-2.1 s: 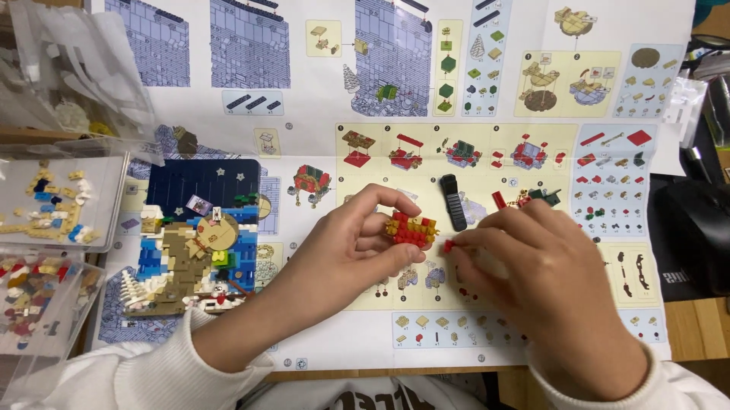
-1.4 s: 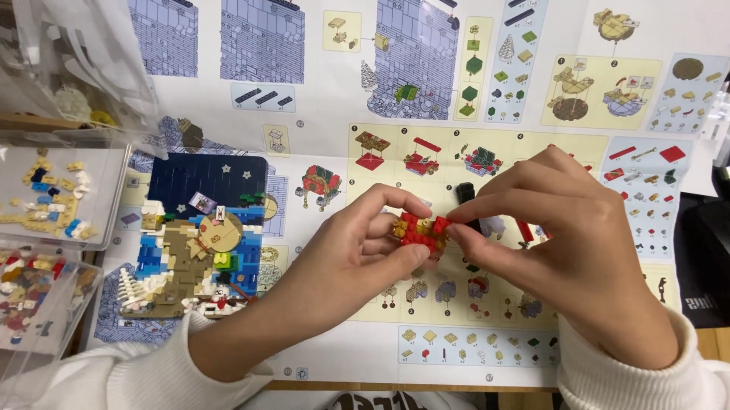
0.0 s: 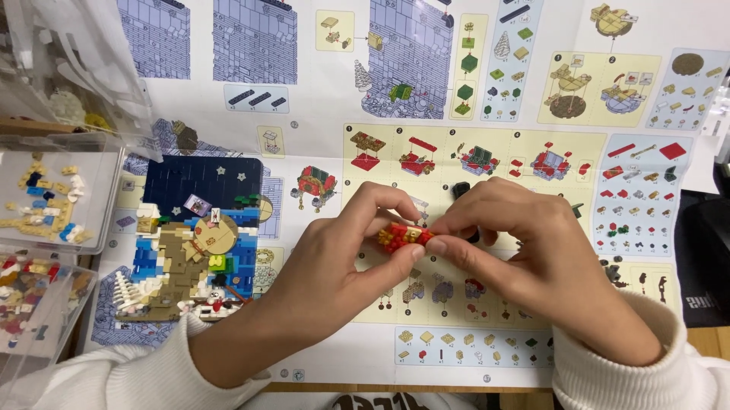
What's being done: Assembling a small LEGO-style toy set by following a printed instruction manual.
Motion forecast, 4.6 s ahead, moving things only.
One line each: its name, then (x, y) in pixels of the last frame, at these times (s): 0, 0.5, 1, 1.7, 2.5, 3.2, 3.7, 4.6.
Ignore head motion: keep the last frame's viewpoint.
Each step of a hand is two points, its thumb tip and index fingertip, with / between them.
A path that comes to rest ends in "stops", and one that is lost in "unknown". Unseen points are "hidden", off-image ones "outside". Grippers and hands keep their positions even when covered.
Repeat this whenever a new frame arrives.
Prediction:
red and gold brick sleigh assembly: (404, 237) (410, 237) (418, 240) (426, 255) (367, 178) (383, 180) (401, 206) (409, 229)
small tan brick: hidden hidden hidden hidden hidden hidden (575, 220) (426, 230)
left hand: (416, 252)/(413, 221) (416, 253)/(416, 213) (421, 264)/(415, 247) (428, 287)/(427, 257) (357, 188)/(380, 190) (369, 198)/(384, 182) (393, 210)/(413, 217) (405, 235)/(424, 242)
right hand: (430, 248)/(424, 240) (435, 253)/(425, 217) (437, 252)/(439, 232) (440, 270)/(437, 251) (585, 236)/(566, 208) (594, 257)/(594, 241) (586, 226)/(596, 218) (441, 244)/(459, 219)

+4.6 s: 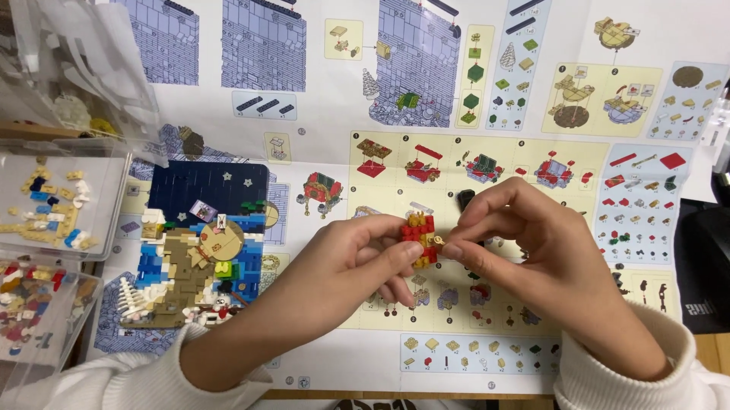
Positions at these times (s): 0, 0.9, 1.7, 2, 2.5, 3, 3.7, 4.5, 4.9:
red and gold brick sleigh assembly: (419, 239) (427, 248) (423, 259) (415, 235) (409, 236) (408, 236) (407, 234) (408, 223) (416, 232)
small tan brick: (436, 240) (435, 254) (431, 244) (430, 239) (424, 235) (421, 236) (419, 235) (414, 221) (423, 233)
long thin red plate: hidden hidden hidden hidden hidden hidden hidden (516, 222) (488, 229)
left hand: (416, 246)/(433, 252) (422, 259)/(416, 272) (423, 274)/(426, 258) (425, 253)/(436, 239) (418, 244)/(438, 236) (418, 243)/(437, 240) (417, 243)/(433, 242) (398, 223)/(416, 209) (408, 232)/(428, 229)
right hand: (451, 254)/(469, 231) (451, 260)/(482, 242) (445, 277)/(489, 269) (452, 270)/(462, 233) (440, 261)/(440, 228) (433, 265)/(434, 234) (431, 266)/(431, 238) (519, 234)/(530, 216) (515, 220)/(523, 222)

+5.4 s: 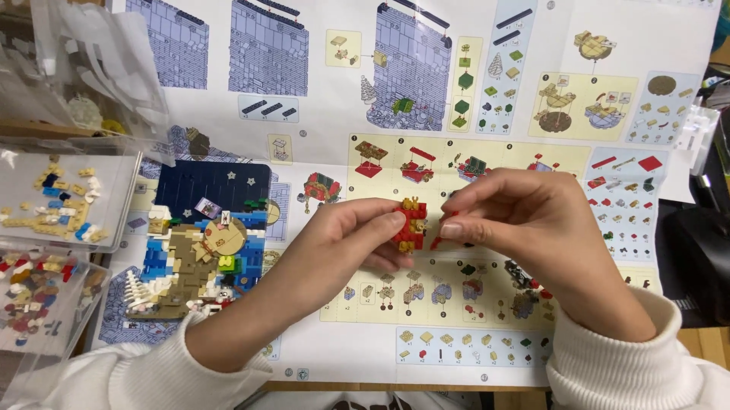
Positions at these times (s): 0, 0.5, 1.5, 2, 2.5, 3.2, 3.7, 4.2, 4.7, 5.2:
red and gold brick sleigh assembly: (411, 225) (414, 236) (409, 222) (411, 224) (410, 226) (412, 222) (420, 227) (421, 224) (427, 221) (427, 227)
long thin red plate: (441, 230) (427, 239) (420, 225) (422, 226) (422, 230) (422, 226) (432, 230) (417, 216) (428, 212) (428, 219)
left hand: (403, 219)/(426, 219) (410, 223)/(432, 229) (417, 233)/(427, 222) (420, 235)/(432, 226) (420, 239)/(432, 232) (418, 236)/(432, 213) (425, 253)/(428, 225) (417, 241)/(423, 207) (415, 241)/(416, 197) (414, 243)/(419, 202)
right hand: (445, 231)/(445, 213) (429, 229)/(434, 209) (441, 225)/(439, 220) (434, 228)/(434, 223) (434, 234)/(437, 228) (437, 225)/(428, 208) (437, 236)/(435, 221) stops

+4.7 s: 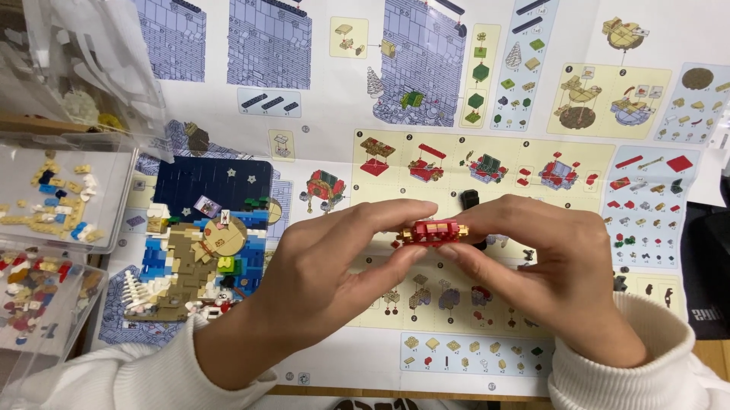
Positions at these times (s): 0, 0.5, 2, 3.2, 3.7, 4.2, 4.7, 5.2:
red and gold brick sleigh assembly: (433, 232) (434, 239) (417, 199) (429, 237) (414, 243) (413, 237) (418, 241) (426, 245)
long thin red plate: (435, 223) (435, 231) (425, 195) (429, 231) (415, 239) (420, 234) (427, 235) (428, 237)
left hand: (420, 255)/(423, 209) (419, 258)/(425, 215) (406, 222)/(406, 176) (417, 240)/(424, 221) (416, 257)/(416, 235) (417, 257)/(403, 242) (413, 266)/(420, 227) (409, 253)/(410, 229)
right hand: (445, 251)/(445, 227) (444, 252)/(444, 232) (440, 248)/(440, 199) (438, 254)/(446, 232) (424, 261)/(428, 237) (421, 276)/(428, 257) (438, 261)/(428, 256) (435, 260)/(439, 277)

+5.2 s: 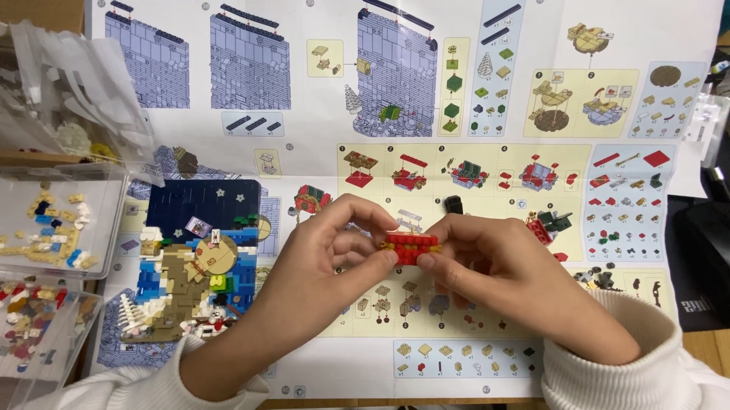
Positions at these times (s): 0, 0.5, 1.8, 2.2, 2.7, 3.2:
red and gold brick sleigh assembly: (411, 247) (418, 241) (412, 269) stops
long thin red plate: (412, 239) (418, 230) (412, 258) stops
left hand: (394, 256)/(394, 232) (402, 253)/(404, 225) (401, 290)/(405, 262) (408, 297)/(406, 264) (410, 291)/(403, 248) (408, 295)/(406, 236)
right hand: (420, 262)/(426, 278) (424, 273)/(426, 233) (423, 295)/(427, 260) (424, 304)/(430, 262) (426, 294)/(431, 262) (425, 295)/(430, 261)

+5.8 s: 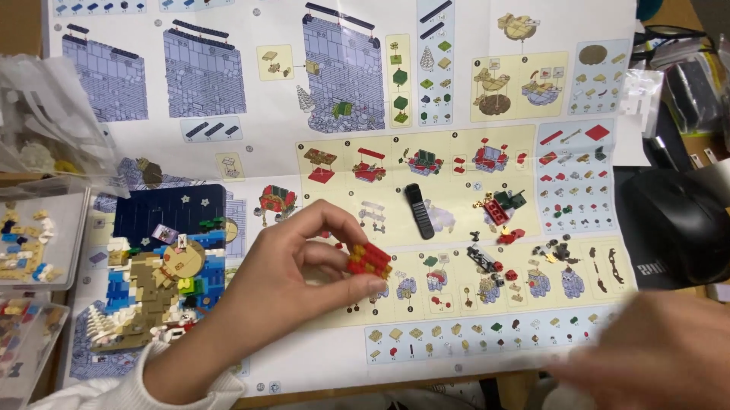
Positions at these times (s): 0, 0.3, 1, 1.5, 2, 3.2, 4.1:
red and gold brick sleigh assembly: (370, 262) (384, 307) (368, 312) (389, 294) (325, 366) (373, 276) hidden
long thin red plate: (376, 254) (376, 279) (374, 321) (401, 301) hidden hidden hidden
left hand: (381, 289)/(360, 253) (395, 333)/(382, 301) (374, 337)/(374, 299) (403, 309)/(391, 276) (289, 382)/(309, 347) (155, 381)/(149, 355) outside
right hand: (522, 315)/(495, 305) (434, 276)/(436, 223) (620, 270)/(615, 230) (599, 246)/(583, 208) (599, 247)/(571, 229) (503, 287)/(492, 263) (391, 253)/(394, 242)

